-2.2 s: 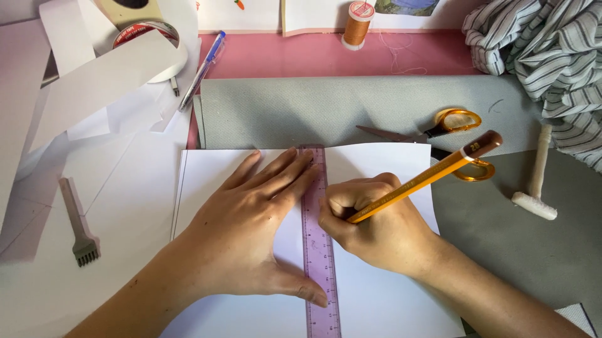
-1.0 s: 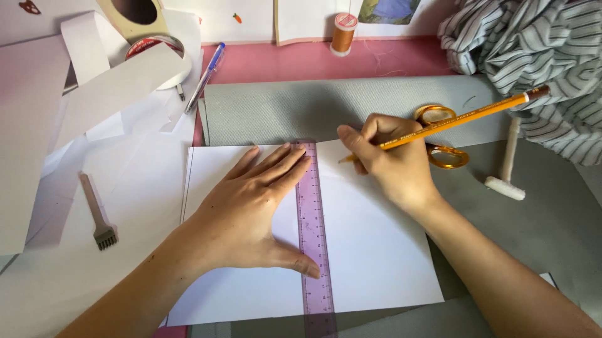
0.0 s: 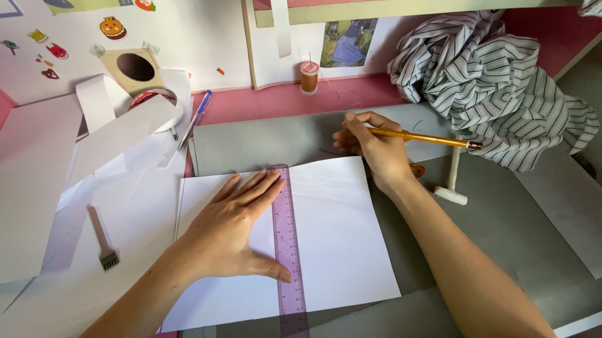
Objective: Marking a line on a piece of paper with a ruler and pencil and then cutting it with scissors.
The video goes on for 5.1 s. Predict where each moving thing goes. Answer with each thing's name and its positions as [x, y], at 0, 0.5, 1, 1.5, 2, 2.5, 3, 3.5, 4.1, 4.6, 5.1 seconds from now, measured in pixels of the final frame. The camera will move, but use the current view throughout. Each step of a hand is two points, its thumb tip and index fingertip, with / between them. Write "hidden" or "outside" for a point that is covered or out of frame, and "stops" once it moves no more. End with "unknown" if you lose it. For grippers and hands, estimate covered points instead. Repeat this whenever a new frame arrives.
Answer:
orange pencil: [414, 137] [395, 147] [392, 149] [387, 152] [392, 150] [401, 141] [417, 240] [337, 234] [410, 197] [434, 223] [389, 232]
purple transparent ruler: [288, 252] [287, 251] [288, 251] [287, 254] [287, 253] [286, 258] [283, 266] [294, 331] [277, 277] [246, 283] [228, 293]
white paper sheet with pencil line: [280, 242] [280, 242] [280, 242] [280, 242] [280, 242] [282, 242] [280, 245] [228, 258] [272, 246] [293, 234] [260, 233]
left hand: [289, 284]/[280, 178] [288, 285]/[280, 179] [289, 285]/[280, 178] [288, 284]/[279, 178] [288, 283]/[279, 178] [287, 282]/[277, 178] [295, 289]/[276, 184] [281, 277]/[279, 197] [280, 299]/[269, 188] [255, 247]/[258, 225] [235, 225]/[218, 172]
right hand: [347, 116]/[346, 126] [324, 145]/[331, 143] [323, 143]/[327, 145] [320, 146]/[324, 149] [330, 132]/[329, 138] [340, 143]/[326, 151] [339, 193]/[341, 158] [260, 194]/[285, 151] [329, 177]/[345, 155] [381, 191]/[390, 183] [346, 199]/[355, 183]

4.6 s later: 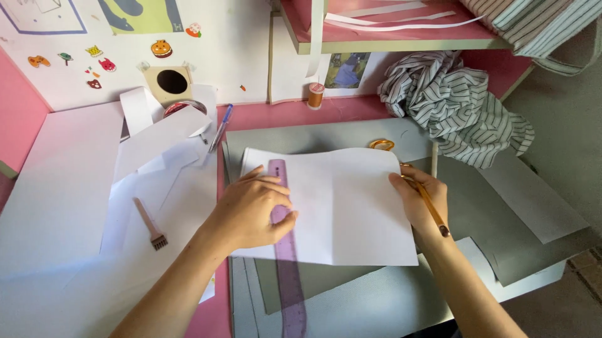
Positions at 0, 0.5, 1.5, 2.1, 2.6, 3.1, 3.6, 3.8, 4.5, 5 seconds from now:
orange pencil: [426, 199] [392, 209] [342, 215] [359, 218] [360, 214] [361, 214] [368, 199] [398, 186] [438, 146] [438, 146]
purple transparent ruler: [286, 249] [278, 259] [292, 241] [304, 243] [346, 238] [324, 232] [293, 220] [261, 207] [203, 224] [154, 237]
white paper sheet with pencil line: [325, 207] [301, 206] [279, 214] [285, 229] [284, 232] [284, 232] [284, 232] [284, 232] [284, 232] [316, 248]
orange-handled scissors: [381, 146] [381, 146] [381, 146] [381, 146] [381, 146] [381, 146] [381, 146] [381, 146] [381, 146] [384, 161]
left hand: [294, 218]/[292, 204] [279, 201]/[260, 162] [291, 267]/[286, 204] [299, 234]/[286, 179] [336, 228]/[324, 182] [324, 243]/[314, 181] [299, 204]/[286, 154] [274, 187]/[271, 145] [229, 169]/[230, 141] [312, 222]/[291, 195]
right hand: [385, 177]/[390, 172] [358, 184]/[363, 173] [333, 180]/[326, 166] [330, 190]/[317, 172] [329, 189]/[316, 171] [328, 186]/[315, 171] [342, 156]/[331, 151] [379, 134]/[369, 146] [397, 160]/[379, 144] [398, 171]/[373, 149]

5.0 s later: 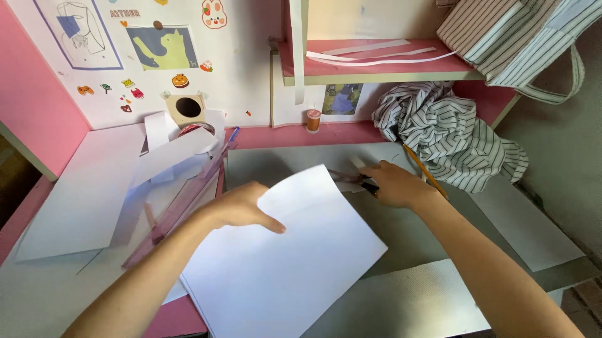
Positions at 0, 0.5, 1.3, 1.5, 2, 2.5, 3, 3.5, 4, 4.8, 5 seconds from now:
white paper sheet with pencil line: [282, 253] [232, 168] [233, 165] [234, 165] [233, 165] [236, 166] [245, 173] [245, 176] [248, 175] [251, 178] [252, 179]
orange-handled scissors: [362, 181] [352, 161] [304, 178] [305, 180] [304, 180] [295, 149] [301, 146] [301, 148] [302, 143] [307, 148] [305, 143]
left hand: [284, 232]/[273, 208] [214, 161]/[204, 171] [210, 163]/[201, 173] [210, 163]/[202, 174] [209, 163]/[201, 170] [212, 165]/[204, 171] [219, 172]/[210, 183] [213, 177]/[205, 187] [223, 175]/[213, 185] [226, 178]/[217, 189] [224, 183]/[215, 193]
right hand: [379, 192]/[358, 170] [357, 182]/[354, 161] [310, 200]/[293, 180] [311, 203]/[295, 179] [312, 204]/[295, 178] [308, 200]/[295, 176] [310, 192]/[300, 173] [310, 195]/[301, 173] [312, 191]/[301, 170] stops

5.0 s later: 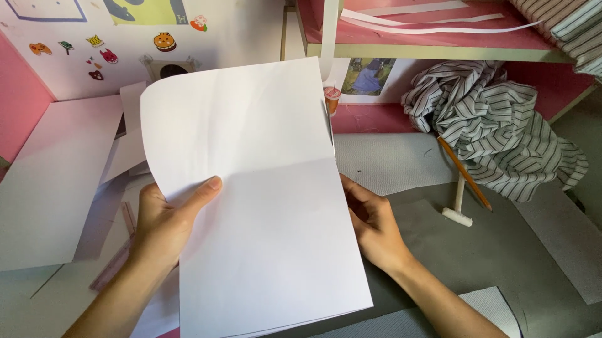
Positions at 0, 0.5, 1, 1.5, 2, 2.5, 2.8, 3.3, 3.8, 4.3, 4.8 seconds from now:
white paper sheet with pencil line: [259, 188] [258, 187] [257, 189] [257, 188] [265, 196] [263, 196] [263, 196] [265, 197] [263, 200] [261, 197] [246, 181]
orange-handled scissors: [332, 141] [342, 180] [338, 178] [339, 161] [340, 143] [343, 178] [343, 175] [337, 139] [367, 162] [381, 162] [381, 156]
left hand: [221, 188]/[209, 201] [219, 192]/[208, 206] [226, 182]/[214, 194] [226, 183]/[215, 193] [234, 189]/[222, 197] [234, 189]/[224, 194] [234, 188]/[223, 193] [237, 191]/[225, 195] [236, 192]/[223, 205] [229, 194]/[214, 212] [215, 176]/[201, 190]
right hand: [335, 204]/[326, 172] [345, 208]/[328, 173] [341, 209]/[329, 171] [336, 204]/[329, 171] [342, 198]/[333, 167] [339, 201]/[334, 169] [340, 197]/[332, 165] [336, 196]/[329, 167] [358, 174]/[353, 162] [360, 173]/[370, 159] [368, 166]/[368, 154]

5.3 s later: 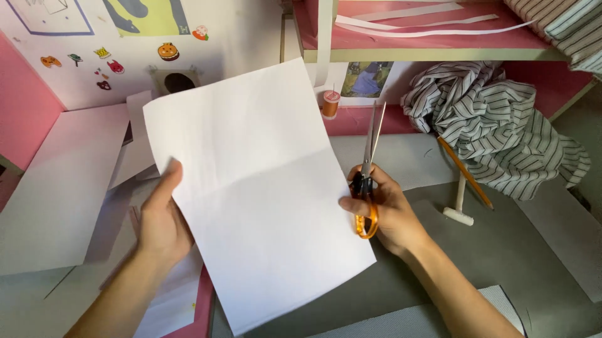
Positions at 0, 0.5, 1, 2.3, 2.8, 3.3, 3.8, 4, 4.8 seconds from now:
white paper sheet with pencil line: [259, 188] [277, 248] [273, 217] [294, 234] [221, 145] [230, 151] [228, 145] [219, 146] [168, 119]
orange-handled scissors: [367, 174] [367, 179] [427, 145] [395, 168] [371, 179] [374, 182] [365, 182] [365, 179] [343, 203]
left hand: [176, 163]/[193, 160] [218, 209]/[214, 208] [206, 195]/[217, 195] [255, 249]/[265, 215] [210, 191]/[208, 165] [210, 193]/[211, 181] [215, 191]/[213, 172] [206, 191]/[200, 163] [175, 167]/[144, 129]
right hand: [341, 204]/[350, 180] [355, 210]/[353, 188] [428, 146]/[407, 150] [359, 188]/[371, 167] [342, 211]/[345, 184] [356, 218]/[346, 191] [346, 217]/[341, 196] [343, 204]/[340, 185] [325, 225]/[329, 209]

